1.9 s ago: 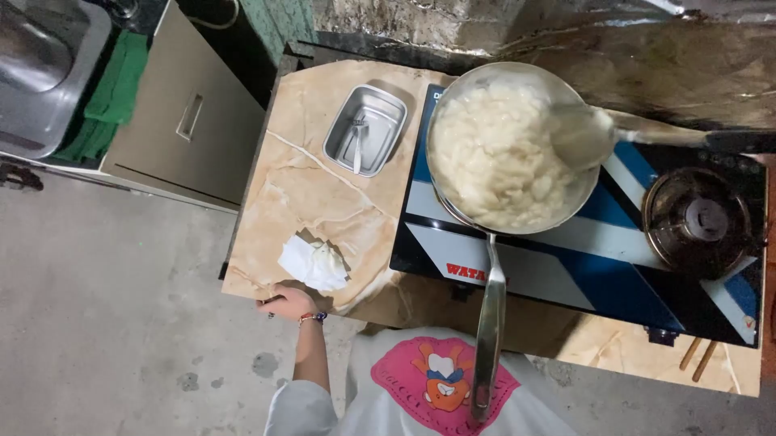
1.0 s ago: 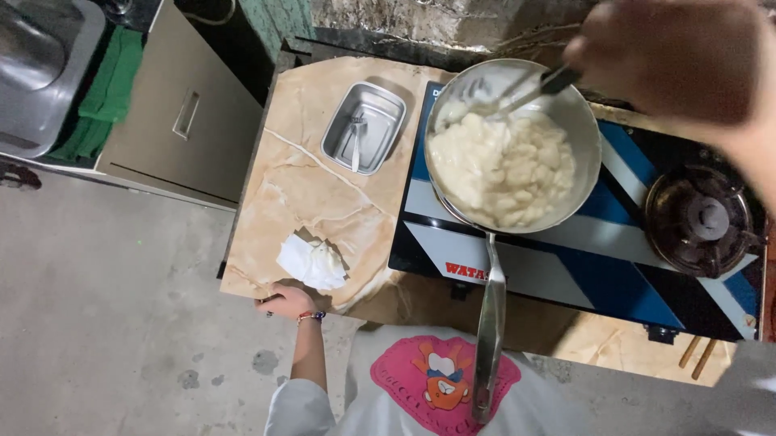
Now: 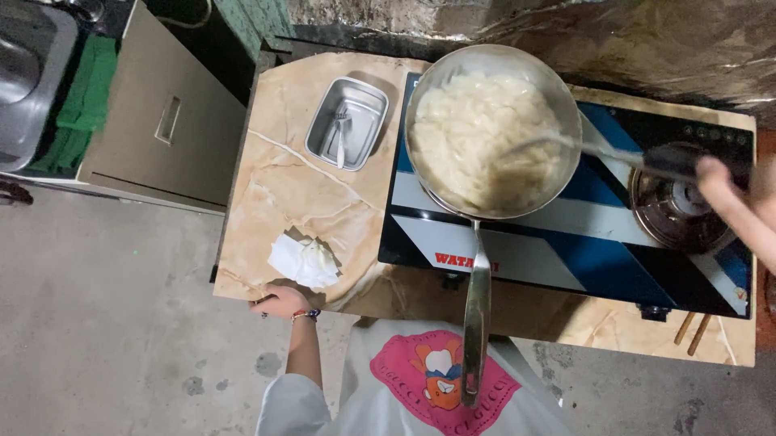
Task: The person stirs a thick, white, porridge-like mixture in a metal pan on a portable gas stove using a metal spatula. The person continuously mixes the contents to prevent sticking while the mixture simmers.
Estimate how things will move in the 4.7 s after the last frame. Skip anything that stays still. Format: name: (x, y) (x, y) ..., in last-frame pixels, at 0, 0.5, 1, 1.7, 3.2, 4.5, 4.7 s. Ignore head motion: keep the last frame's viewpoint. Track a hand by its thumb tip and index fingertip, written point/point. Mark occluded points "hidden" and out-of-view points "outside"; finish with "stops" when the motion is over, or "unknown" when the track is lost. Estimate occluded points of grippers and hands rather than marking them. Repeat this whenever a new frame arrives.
metal spatula with black handle: (583, 91) (624, 100) (636, 189) (556, 167) (555, 183) (568, 161) (596, 204)
left hand: (263, 287)/(250, 299) (266, 287)/(252, 300) (268, 284)/(255, 296) (268, 287)/(253, 298) (281, 285)/(271, 299) stops

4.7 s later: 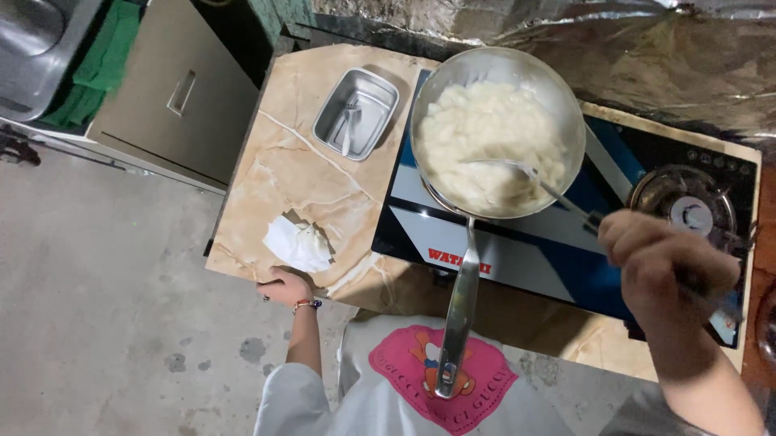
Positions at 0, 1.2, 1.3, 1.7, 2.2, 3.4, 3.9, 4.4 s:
metal spatula with black handle: (572, 207) (620, 140) (614, 143) (611, 206) (575, 198) (632, 184) (601, 112) (541, 93)
right hand: (644, 264)/(637, 283) (677, 158)/(658, 195) (686, 163)/(651, 200) (762, 217)/(725, 245) (715, 223)/(665, 244) (775, 210)/(712, 246) (715, 56)/(712, 89) (622, 4)/(607, 82)

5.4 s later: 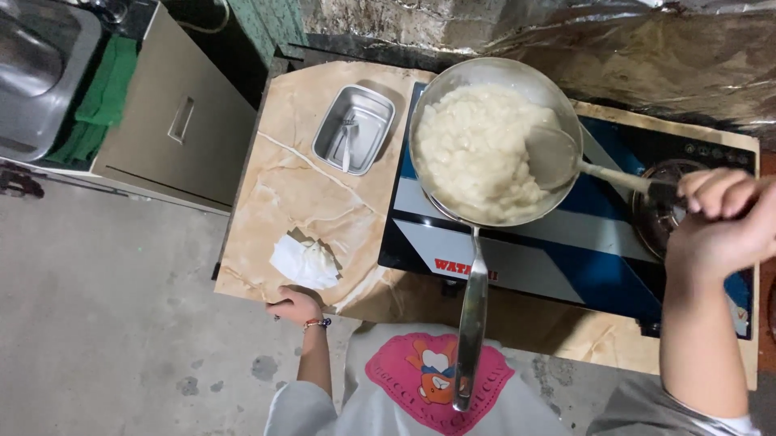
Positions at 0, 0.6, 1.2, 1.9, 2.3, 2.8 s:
metal spatula with black handle: (630, 182) (578, 125) (577, 216) (628, 174) (576, 190) (563, 149)
right hand: (767, 178)/(733, 215) (701, 70)/(670, 114) (697, 332)/(665, 307) (772, 150)/(756, 179) (717, 180)/(678, 210) (663, 169)/(634, 200)

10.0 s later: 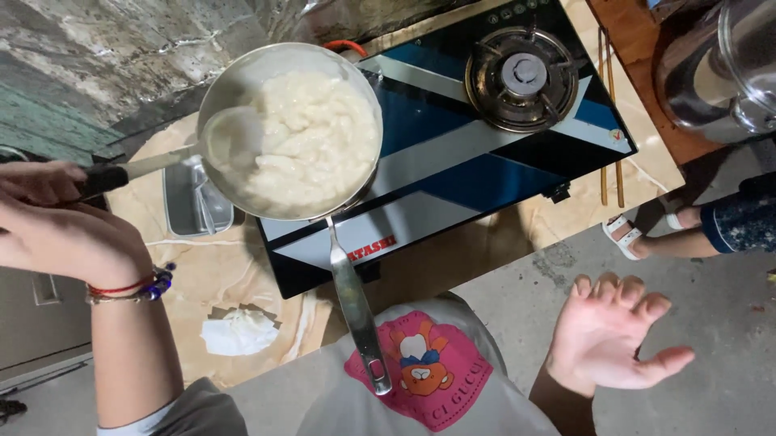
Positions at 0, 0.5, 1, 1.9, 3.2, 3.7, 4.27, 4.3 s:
metal spatula with black handle: (143, 167) (190, 183) (260, 175) (163, 178) (114, 200) (157, 130) (218, 190) (220, 192)
left hand: outside/(32, 219) (56, 182)/(91, 212) (187, 216)/(226, 234) (19, 177)/(87, 225) (48, 260)/(99, 294) (59, 23)/(78, 88) (87, 197)/(157, 219) (94, 201)/(166, 222)
right hand: (690, 357)/(650, 311) (632, 302)/(605, 295) (599, 283)/(578, 282) (559, 259)/(544, 266) (474, 241)/(477, 232) stops

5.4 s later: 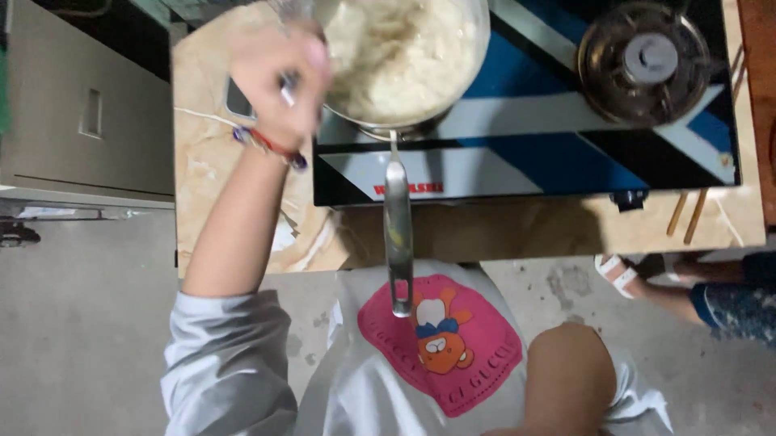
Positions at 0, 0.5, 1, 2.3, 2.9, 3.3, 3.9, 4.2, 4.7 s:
metal spatula with black handle: (325, 55) (380, 42) (268, 70) (360, 49) outside (351, 5) (345, 37) outside (563, 40)
left hand: (318, 53)/(313, 93) (404, 44)/(375, 95) (218, 121)/(218, 151) (385, 115)/(327, 137) outside/(233, 29) (397, 32)/(390, 46) (374, 99)/outside (206, 232)/(187, 216) (251, 302)/(252, 304)
right hand: (540, 363)/(539, 393) (502, 398)/(504, 381) (516, 228)/(529, 256) unknown

